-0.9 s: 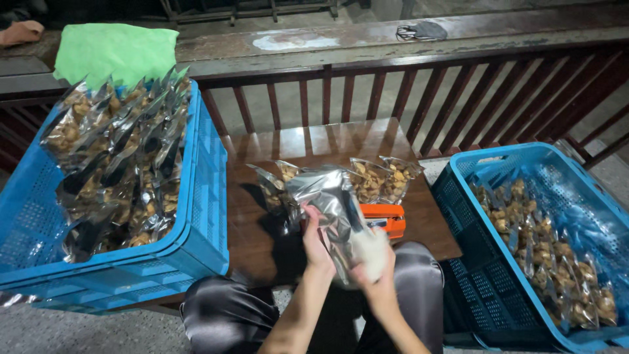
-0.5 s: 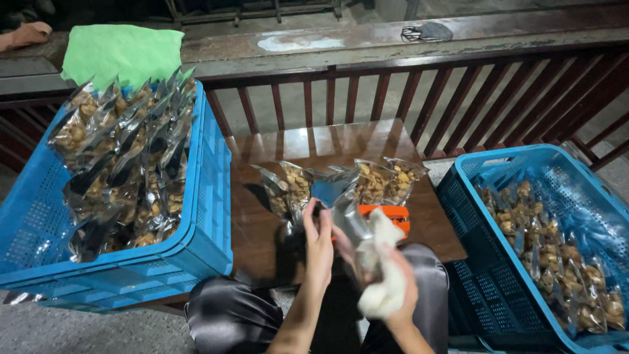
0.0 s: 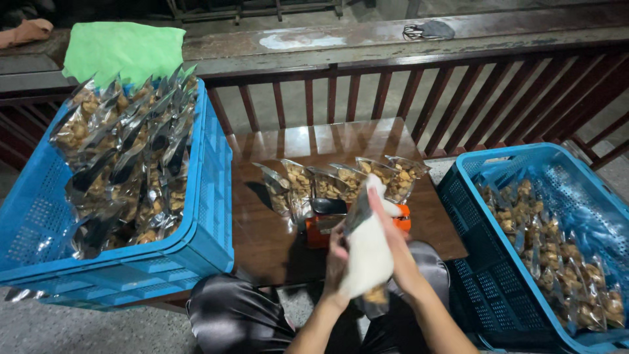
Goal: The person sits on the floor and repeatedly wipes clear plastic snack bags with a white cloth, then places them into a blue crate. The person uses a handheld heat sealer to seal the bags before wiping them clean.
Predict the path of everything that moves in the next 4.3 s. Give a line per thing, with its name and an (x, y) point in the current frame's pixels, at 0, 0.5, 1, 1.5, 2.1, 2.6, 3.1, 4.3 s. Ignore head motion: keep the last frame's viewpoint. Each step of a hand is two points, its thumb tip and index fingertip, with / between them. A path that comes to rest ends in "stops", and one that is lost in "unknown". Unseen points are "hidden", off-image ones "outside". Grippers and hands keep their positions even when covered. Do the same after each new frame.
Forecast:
clear snack bag with silver back: (365, 246) (327, 228) (340, 228) (368, 176) (334, 161) (327, 168) hidden hidden
white cloth: (369, 252) (340, 267) (347, 275) (401, 205) (375, 180) (369, 179) (369, 170) (305, 211)
left hand: (348, 244)/(350, 219) (304, 220)/(320, 196) (326, 221)/(333, 209) (364, 153)/(370, 134) (311, 146)/(324, 136) (314, 164)/(322, 144) (364, 172)/(360, 160) (149, 169)/(150, 155)
right hand: (444, 229)/(388, 197) (341, 277)/(357, 238) (355, 276)/(368, 241) (400, 162)/(394, 136) (355, 151)/(348, 142) (348, 157)/(346, 148) (377, 155)/(379, 151) (293, 203)/(289, 191)

